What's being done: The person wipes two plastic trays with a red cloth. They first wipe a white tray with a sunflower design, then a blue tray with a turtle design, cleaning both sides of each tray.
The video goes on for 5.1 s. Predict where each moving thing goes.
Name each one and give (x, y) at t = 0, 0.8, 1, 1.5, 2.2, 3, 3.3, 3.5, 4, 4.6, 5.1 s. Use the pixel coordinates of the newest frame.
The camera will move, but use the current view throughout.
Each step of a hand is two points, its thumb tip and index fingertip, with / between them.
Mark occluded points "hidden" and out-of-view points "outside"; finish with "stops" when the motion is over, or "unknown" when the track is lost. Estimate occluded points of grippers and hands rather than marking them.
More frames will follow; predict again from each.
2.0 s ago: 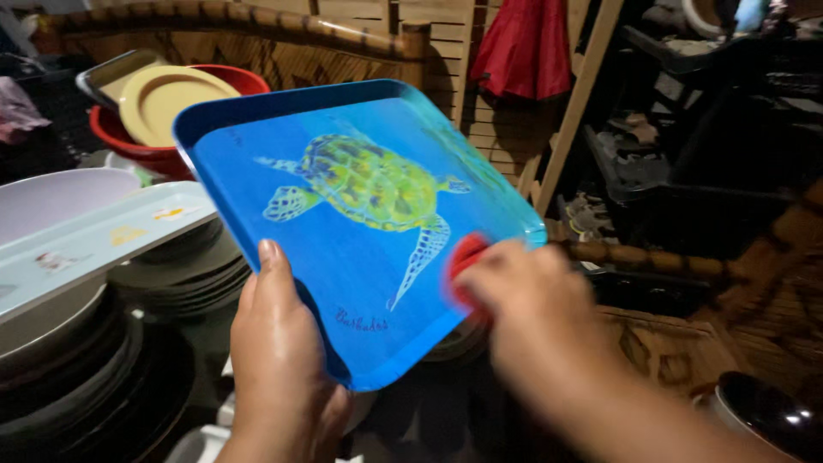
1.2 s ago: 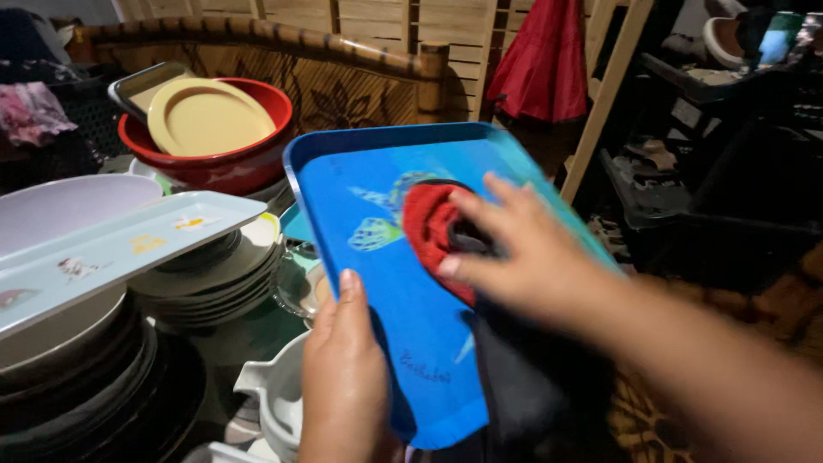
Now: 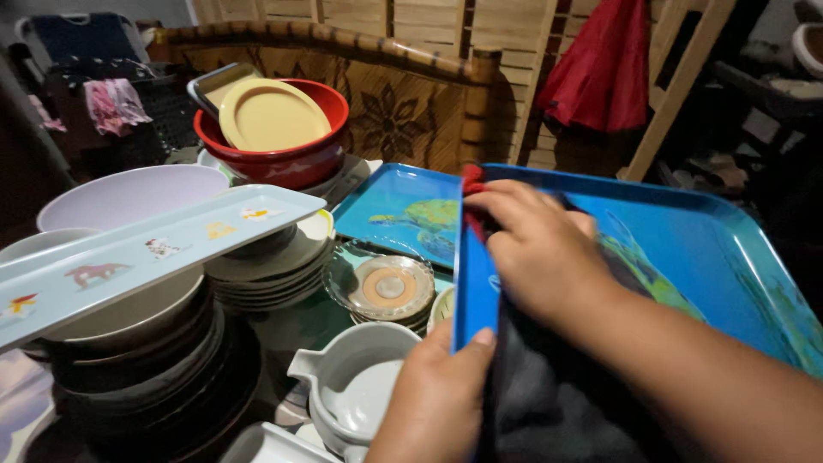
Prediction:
blue turtle tray with white underside: (630, 296) (536, 255) (508, 241) (470, 237) (432, 171) (433, 150) (452, 180) (468, 215) (492, 234) (560, 281) (519, 268)
red and dark gray cloth: (553, 347) (525, 351) (473, 309) (606, 349) (567, 349) (569, 371) (636, 333) (702, 360) (636, 353) (627, 371) (624, 365)
left hand: (484, 328)/(503, 325) (420, 278)/(440, 289) (397, 251)/(426, 260) (391, 243)/(406, 251) (479, 269)/(480, 274) (401, 209)/(439, 187) (400, 227)/(437, 206) (395, 245)/(434, 235) (430, 245)/(464, 251) (441, 262)/(478, 276) (388, 253)/(445, 273)
right hand: (502, 238)/(472, 202) (525, 287)/(519, 237) (490, 337)/(455, 271) (611, 274)/(650, 215) (607, 253)/(610, 225) (559, 323)/(517, 303) (625, 284)/(591, 244) (682, 283)/(640, 228) (628, 246)/(611, 206) (523, 269)/(553, 188) (492, 360)/(438, 316)

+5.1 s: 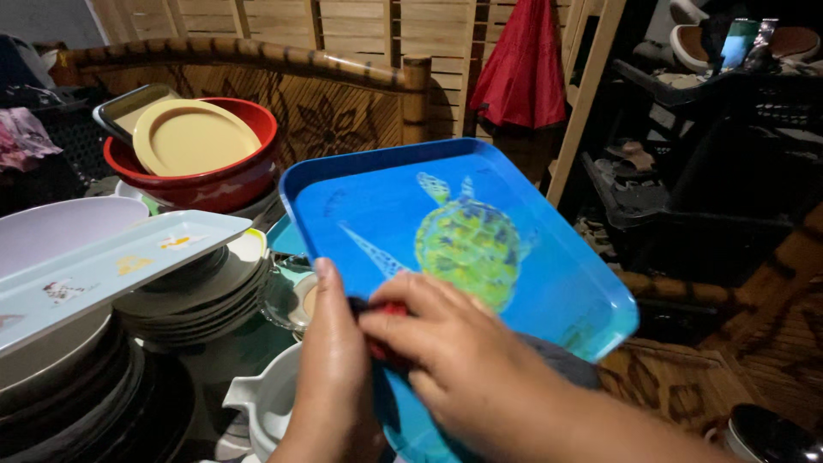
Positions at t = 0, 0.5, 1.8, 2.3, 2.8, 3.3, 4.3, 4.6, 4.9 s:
blue turtle tray with white underside: (450, 270) (547, 301) (415, 218) (418, 218) (431, 241) (439, 205) (370, 198) (376, 220) (349, 233)
red and dark gray cloth: (540, 354) (542, 359) (507, 323) (450, 348) (622, 306) (544, 345) (595, 358) (482, 357) (522, 344)
left hand: (320, 265)/(381, 281) (448, 329)/(463, 311) (311, 224)/(354, 218) (323, 225)/(364, 226) (316, 225)/(359, 236) (351, 213)/(418, 197) (438, 317)/(460, 299) (454, 332)/(472, 317) (419, 333)/(440, 322)
right hand: (422, 362)/(368, 325) (469, 236)/(429, 191) (529, 318)/(499, 286) (484, 360)/(455, 342) (629, 233)/(619, 224) (572, 275)/(567, 277) (586, 270)/(577, 237) (491, 354)/(462, 330) (530, 331)/(510, 332)

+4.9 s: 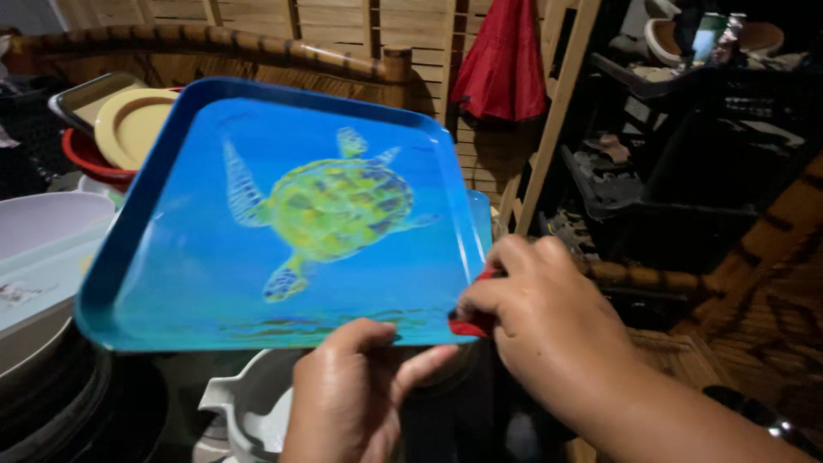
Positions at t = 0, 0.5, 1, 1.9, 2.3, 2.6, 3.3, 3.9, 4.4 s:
blue turtle tray with white underside: (302, 225) (317, 188) (317, 183) (397, 193) (394, 186) (387, 200) (404, 175) (383, 194) (369, 190)
red and dark gray cloth: (478, 328) (504, 265) (495, 293) (505, 320) (488, 322) (502, 341) (407, 312) (440, 295) (594, 291)
left hand: (377, 322)/(399, 311) (392, 313)/(407, 281) (377, 298)/(397, 274) (394, 236)/(394, 244) (393, 257)/(382, 219) (384, 266)/(374, 226) (323, 229)/(377, 217) (293, 243)/(345, 231) (272, 268)/(330, 238)
right hand: (486, 315)/(467, 317) (529, 283)/(484, 244) (517, 309)/(478, 283) (505, 252)/(514, 226) (480, 257)/(477, 239) (479, 268)/(473, 267) (426, 295)/(401, 297) (476, 295)/(438, 285) (561, 253)/(543, 212)

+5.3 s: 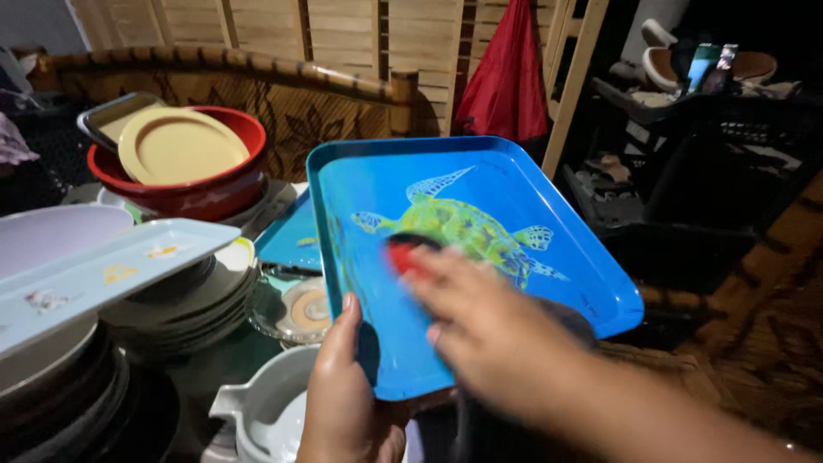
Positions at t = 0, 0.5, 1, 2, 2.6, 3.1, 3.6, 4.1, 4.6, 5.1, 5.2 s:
blue turtle tray with white underside: (457, 251) (443, 243) (487, 253) (446, 229) (392, 177) (408, 186) (403, 192) (410, 208) (427, 205) (435, 181) (434, 189)
red and dark gray cloth: (476, 315) (540, 356) (518, 313) (473, 347) (506, 339) (372, 339) (508, 289) (519, 348) (563, 363) (513, 346) (531, 357)
left hand: (349, 291)/(397, 278) (328, 283)/(374, 273) (347, 282)/(392, 273) (317, 255)/(379, 264) (315, 237)/(364, 242) (329, 238)/(370, 240) (322, 252)/(364, 241) (311, 258)/(357, 249) (307, 236)/(355, 240) (471, 248)/(468, 269) (509, 280)/(503, 282)
right hand: (431, 333)/(399, 269) (541, 223)/(508, 182) (445, 323)/(376, 275) (495, 325)/(448, 321) (521, 260)/(503, 238) (405, 341)/(372, 333) (518, 287)/(480, 268) (543, 290)/(502, 271) (569, 263)/(552, 251) (567, 300)/(555, 289) (550, 304)/(540, 291)

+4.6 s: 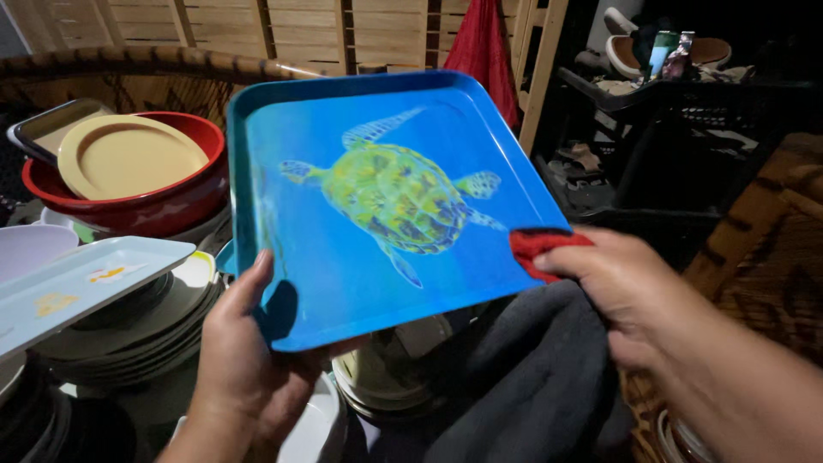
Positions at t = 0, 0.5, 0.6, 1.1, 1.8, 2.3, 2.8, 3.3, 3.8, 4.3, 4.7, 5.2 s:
blue turtle tray with white underside: (392, 203) (402, 178) (400, 186) (334, 210) (373, 240) (336, 221) (339, 226) (385, 240) (393, 235) (399, 199) (356, 184) (411, 205)
red and dark gray cloth: (540, 360) (489, 346) (508, 356) (509, 390) (527, 329) (409, 342) (429, 326) (555, 324) (528, 345) (514, 335) (546, 367) (451, 276)
left hand: (261, 244)/(317, 245) (441, 247)/(440, 268) (481, 278)/(476, 280) (455, 317)/(463, 300) (416, 345)/(430, 308) (337, 281)/(391, 284) (367, 310)/(385, 298) (391, 340)/(411, 301) (350, 292)/(366, 288) (426, 290)/(445, 272) (359, 300)/(380, 289) (379, 320)/(407, 310)
right hand: (542, 257)/(525, 245) (542, 295)/(530, 284) (524, 300)/(515, 287) (495, 313)/(491, 270) (501, 246)/(516, 197) (449, 336)/(423, 331) (487, 354)/(436, 328) (580, 285)/(538, 241) (528, 267)/(535, 213) (526, 250)/(569, 204) (537, 247)/(556, 213) (457, 290)/(390, 244)

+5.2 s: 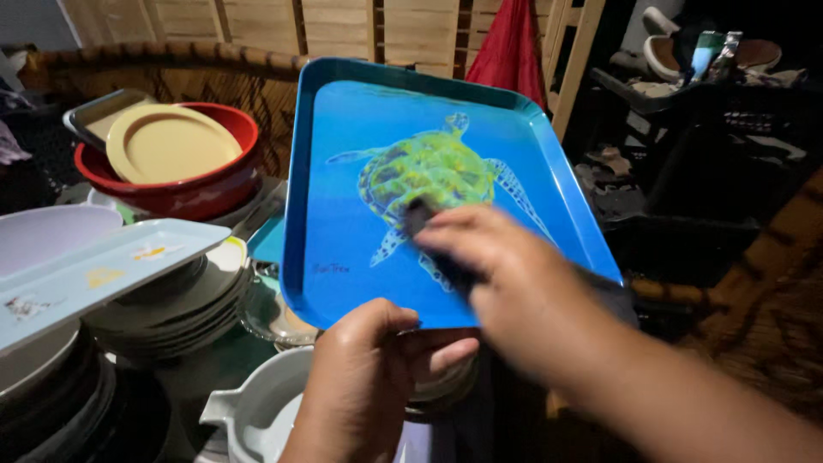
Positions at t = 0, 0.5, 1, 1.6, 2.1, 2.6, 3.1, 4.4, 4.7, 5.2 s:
blue turtle tray with white underside: (437, 199) (416, 205) (450, 230) (458, 224) (503, 233) (505, 236) (471, 236) (445, 154) (506, 129) (458, 182)
red and dark gray cloth: (476, 270) (560, 319) (411, 287) (414, 275) (560, 325) (506, 350) (573, 338) (552, 347) (545, 334) (621, 365)
left hand: (403, 312)/(430, 303) (381, 331)/(415, 305) (401, 330)/(443, 312) (395, 335)/(434, 315) (438, 358)/(468, 332) (430, 358)/(451, 328) (399, 363)/(434, 329) (356, 210)/(384, 221) (376, 242)/(399, 283) (264, 235)/(322, 237)
right hand: (481, 284)/(415, 237) (515, 216)/(503, 171) (438, 346)/(370, 291) (421, 350)/(353, 305) (520, 182)/(502, 130) (450, 235)/(418, 168) (563, 210)/(582, 166) (548, 257)/(545, 228) (568, 238)/(575, 213) (612, 255)/(568, 279)

